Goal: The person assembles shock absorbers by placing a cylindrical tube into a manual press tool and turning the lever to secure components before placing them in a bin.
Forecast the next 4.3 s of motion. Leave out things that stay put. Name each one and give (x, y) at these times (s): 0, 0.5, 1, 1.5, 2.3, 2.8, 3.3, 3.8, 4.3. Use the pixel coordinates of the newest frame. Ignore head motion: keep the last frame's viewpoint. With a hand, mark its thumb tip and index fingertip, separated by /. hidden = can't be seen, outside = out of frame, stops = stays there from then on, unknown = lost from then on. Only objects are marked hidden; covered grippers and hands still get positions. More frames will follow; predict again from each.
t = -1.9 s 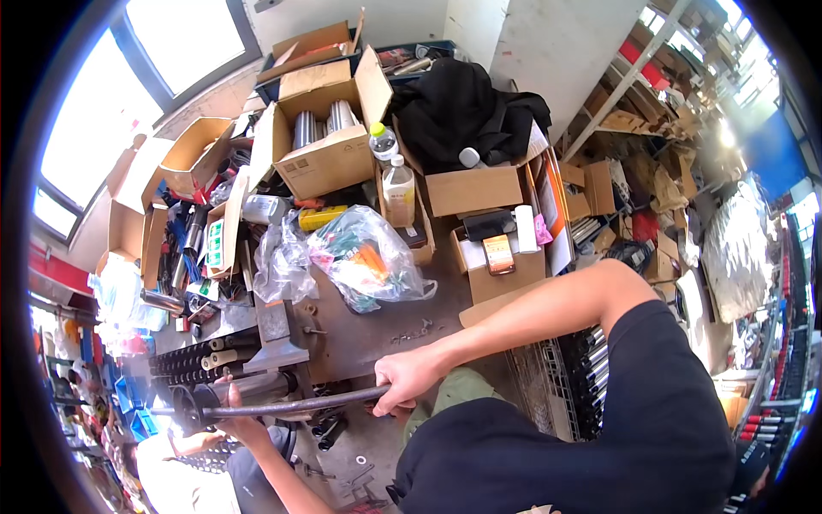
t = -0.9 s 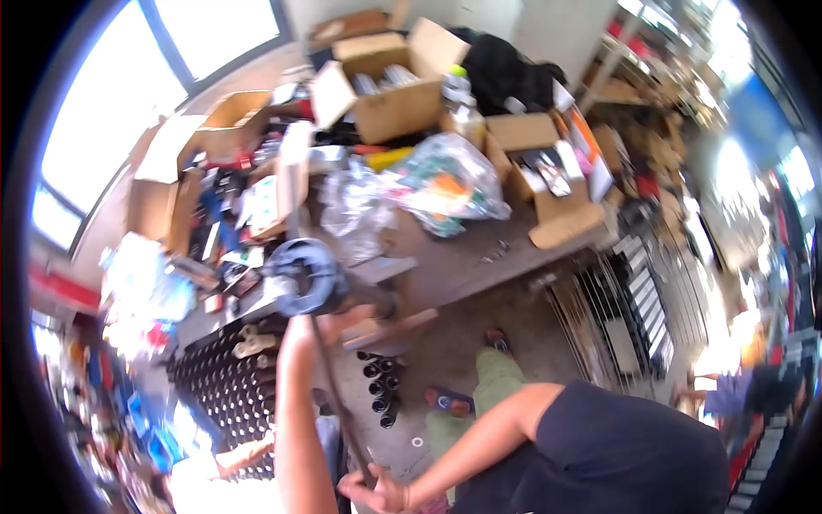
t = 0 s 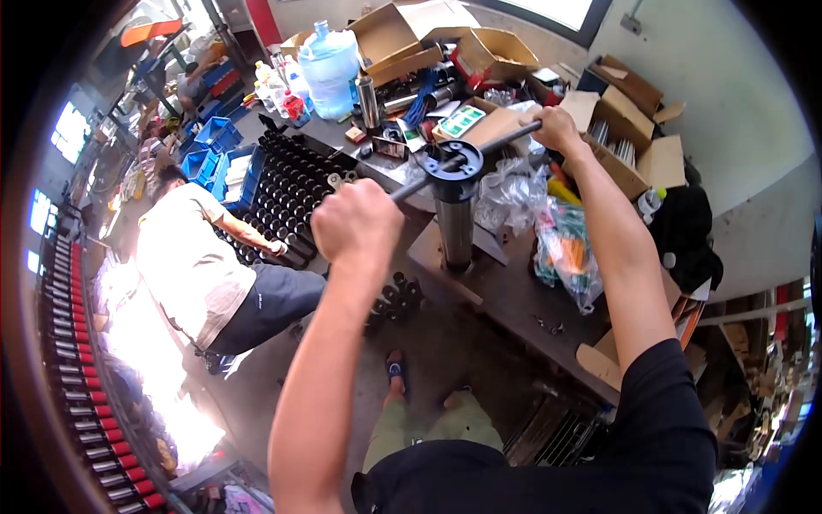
long dark metal rod: (450, 167) (493, 183) (505, 190) (467, 194) (533, 330) (523, 307) (521, 308) (507, 309) (507, 309)
steel cylinder with black end caps: (455, 216) (455, 216) (455, 216) (465, 219) (511, 241) (506, 267) (469, 258) (423, 257) (420, 230)
left hand: (372, 200)/(365, 210) (389, 130)/(380, 135) (413, 117)/(397, 128) (465, 171)/(463, 177) (490, 287)/(521, 256) (453, 271)/(526, 297) (427, 235)/(472, 251) (401, 236)/(443, 263) (353, 215)/(426, 212)
right hand: (528, 124)/(536, 127) (605, 238)/(615, 245) (620, 269)/(628, 271) (591, 321)/(597, 330) (495, 377)/(495, 384) (491, 342)/(488, 352) (494, 359)/(497, 365) (499, 410)/(506, 414) (488, 387)/(494, 389)

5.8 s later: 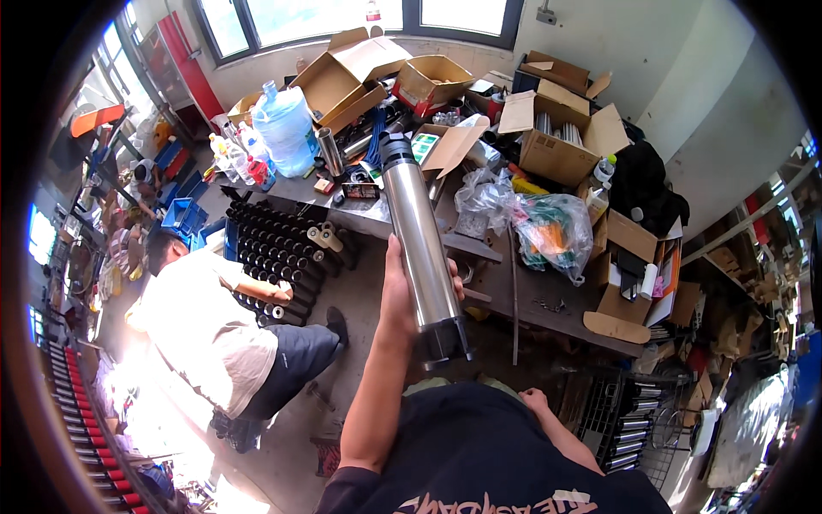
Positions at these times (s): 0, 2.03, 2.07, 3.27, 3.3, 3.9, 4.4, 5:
long dark metal rod: (515, 296) (543, 306) (544, 303) (547, 218) (551, 218) (548, 254) (512, 282) (509, 299)
steel cylinder with black end caps: (421, 247) (457, 293) (451, 291) (451, 230) (455, 229) (471, 269) (446, 245) (444, 251)
left hand: (389, 238)/(441, 243) (440, 279)/(473, 281) (440, 269)/(469, 271) (451, 221)/(464, 227) (452, 220)/(465, 227) (444, 261)/(482, 249) (405, 237)/(447, 227) (411, 233)/(465, 236)
right hand: (518, 392)/(523, 394) (555, 379)/(559, 395) (558, 376)/(563, 390) (633, 230)/(633, 243) (634, 233)/(634, 246) (574, 312)/(568, 336) (513, 323)/(511, 327) (530, 363)/(530, 365)

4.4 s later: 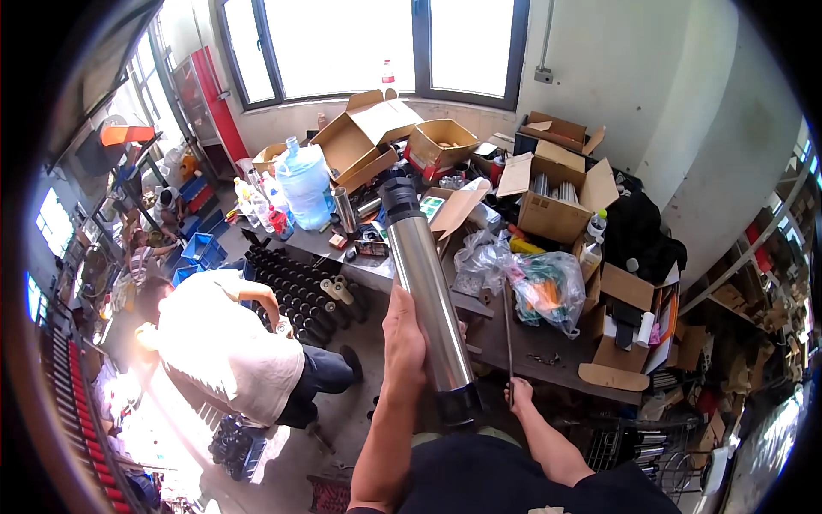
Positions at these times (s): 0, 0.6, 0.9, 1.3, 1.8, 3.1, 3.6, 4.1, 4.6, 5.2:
long dark metal rod: (509, 337) (506, 353) (506, 353) (506, 353) (506, 353) (506, 353) (506, 353) (506, 353) (512, 368) (526, 391)
steel cylinder with black end caps: (428, 298) (431, 304) (430, 308) (444, 314) (496, 367) (629, 508) hidden hidden hidden hidden
steel cylinder with black end caps: hidden hidden hidden hidden hidden hidden hidden (379, 414) (378, 430) (403, 314)
left hand: (393, 289)/(431, 284) (404, 288)/(449, 292) (402, 286)/(447, 296) (420, 301)/(443, 294) (476, 343)/(509, 371) (566, 443)/(561, 437) (401, 453)/(395, 457) (388, 427)/(377, 428) (383, 432)/(380, 442) (413, 329)/(400, 296)
right hand: (511, 376)/(509, 380) (528, 414)/(528, 416) (530, 437)/(533, 439) (506, 433)/(514, 430) outside (627, 501)/(616, 505) (577, 462)/(577, 463) (527, 412)/(538, 406) (519, 397)/(518, 403) (530, 447)/(533, 460)

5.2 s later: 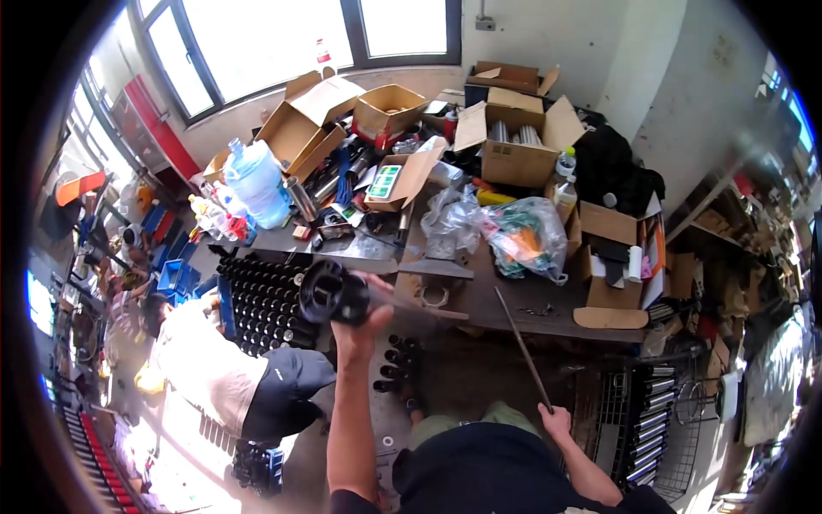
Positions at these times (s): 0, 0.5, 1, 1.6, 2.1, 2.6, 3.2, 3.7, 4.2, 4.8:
long dark metal rod: (524, 350) (523, 354) (511, 321) (438, 262) (267, 319) (461, 188) (401, 224) (401, 222) (424, 241) (501, 342)
steel cylinder with black end caps: (372, 299) (420, 243) (429, 253) (436, 245) (403, 262) (403, 262) (403, 262) (403, 262) (403, 262) (444, 280)
left hand: (388, 315)/(366, 280) (436, 203)/(423, 200) (453, 251)/(428, 234) (458, 253)/(447, 224) (514, 273)/(507, 259) (429, 262)/(429, 290) (333, 227)/(327, 231) (360, 208)/(353, 220) (418, 236)/(422, 241) (411, 284)/(463, 282)
right hand: (539, 406)/(546, 418) (533, 429)/(537, 442) (538, 415)/(544, 428) (542, 370)/(561, 342) (378, 427)/(367, 418) (480, 112)/(482, 114) (523, 165)/(534, 171) (580, 214)/(589, 228) (583, 260)/(590, 273) (515, 388)/(510, 411)

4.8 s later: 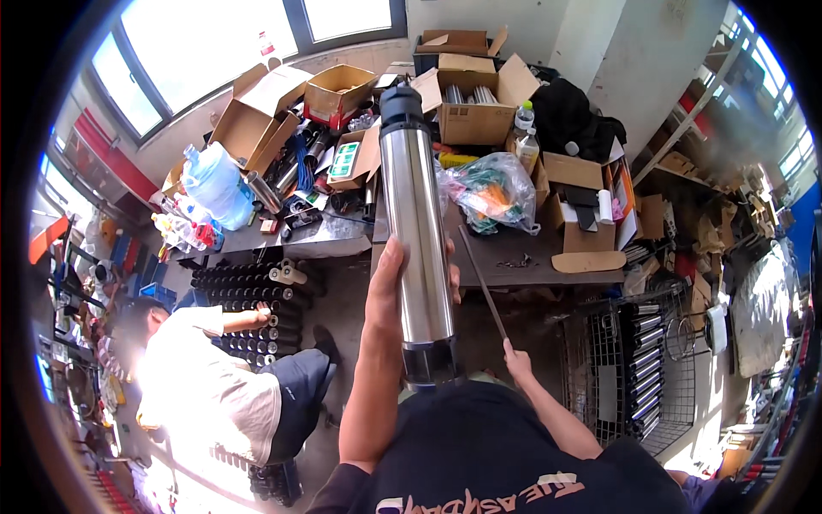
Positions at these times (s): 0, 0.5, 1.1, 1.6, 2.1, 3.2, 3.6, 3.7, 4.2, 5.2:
long dark metal rod: (484, 287) (482, 257) (469, 265) (468, 258) (489, 263) (488, 177) (487, 175) (482, 177) (489, 174) (461, 266)
steel cylinder with black end caps: (417, 234) (428, 224) (416, 240) (416, 264) (411, 295) (388, 219) (386, 218) (382, 219) (391, 217) (412, 250)
left hand: (387, 242)/(436, 233) (397, 242)/(454, 224) (394, 222)/(434, 224) (392, 247)/(433, 248) (394, 279)/(427, 280) (381, 212)/(394, 212) (381, 215)/(395, 214) (380, 216)/(397, 220) (383, 207)/(402, 209) (398, 265)/(449, 238)
right hand: (505, 339)/(505, 363) (493, 290)/(487, 295) (509, 341)/(510, 345) (474, 306)/(478, 314) (505, 323)/(511, 341) (565, 176)/(570, 176) (553, 174)/(561, 175) (555, 176)/(560, 177) (568, 184)/(574, 188) (507, 339)/(505, 344)

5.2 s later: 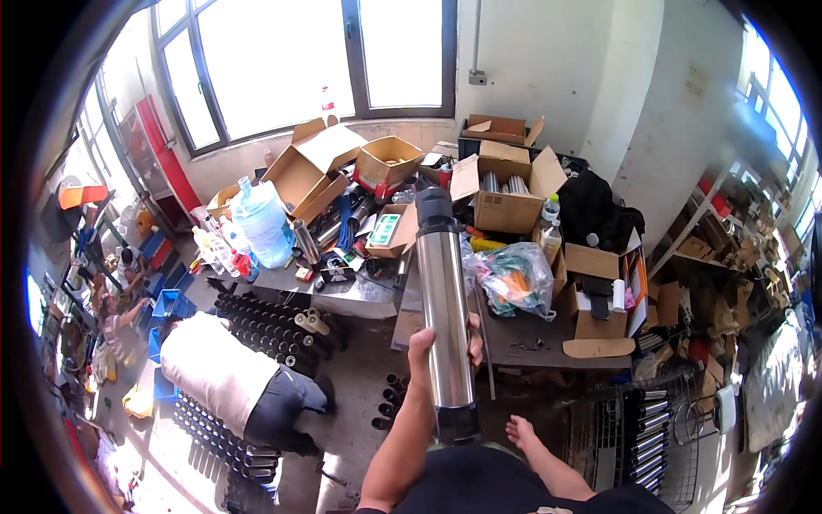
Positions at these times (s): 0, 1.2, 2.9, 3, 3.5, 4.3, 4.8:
steel cylinder with black end caps: (446, 315) (432, 309) (432, 311) (429, 312) (431, 310) (488, 308) (613, 455)
left hand: (434, 324)/(478, 310) (412, 298)/(440, 309) (412, 298)/(431, 295) (411, 300)/(431, 299) (410, 296)/(424, 289) (477, 330)/(473, 295) (508, 378)/(494, 386)
right hand: (516, 416)/(513, 421) (524, 452)/(529, 453) (516, 452)/(520, 454) (514, 452)/(519, 454) (503, 385)/(513, 381) (459, 375)/(464, 356) (595, 459)/(584, 467)

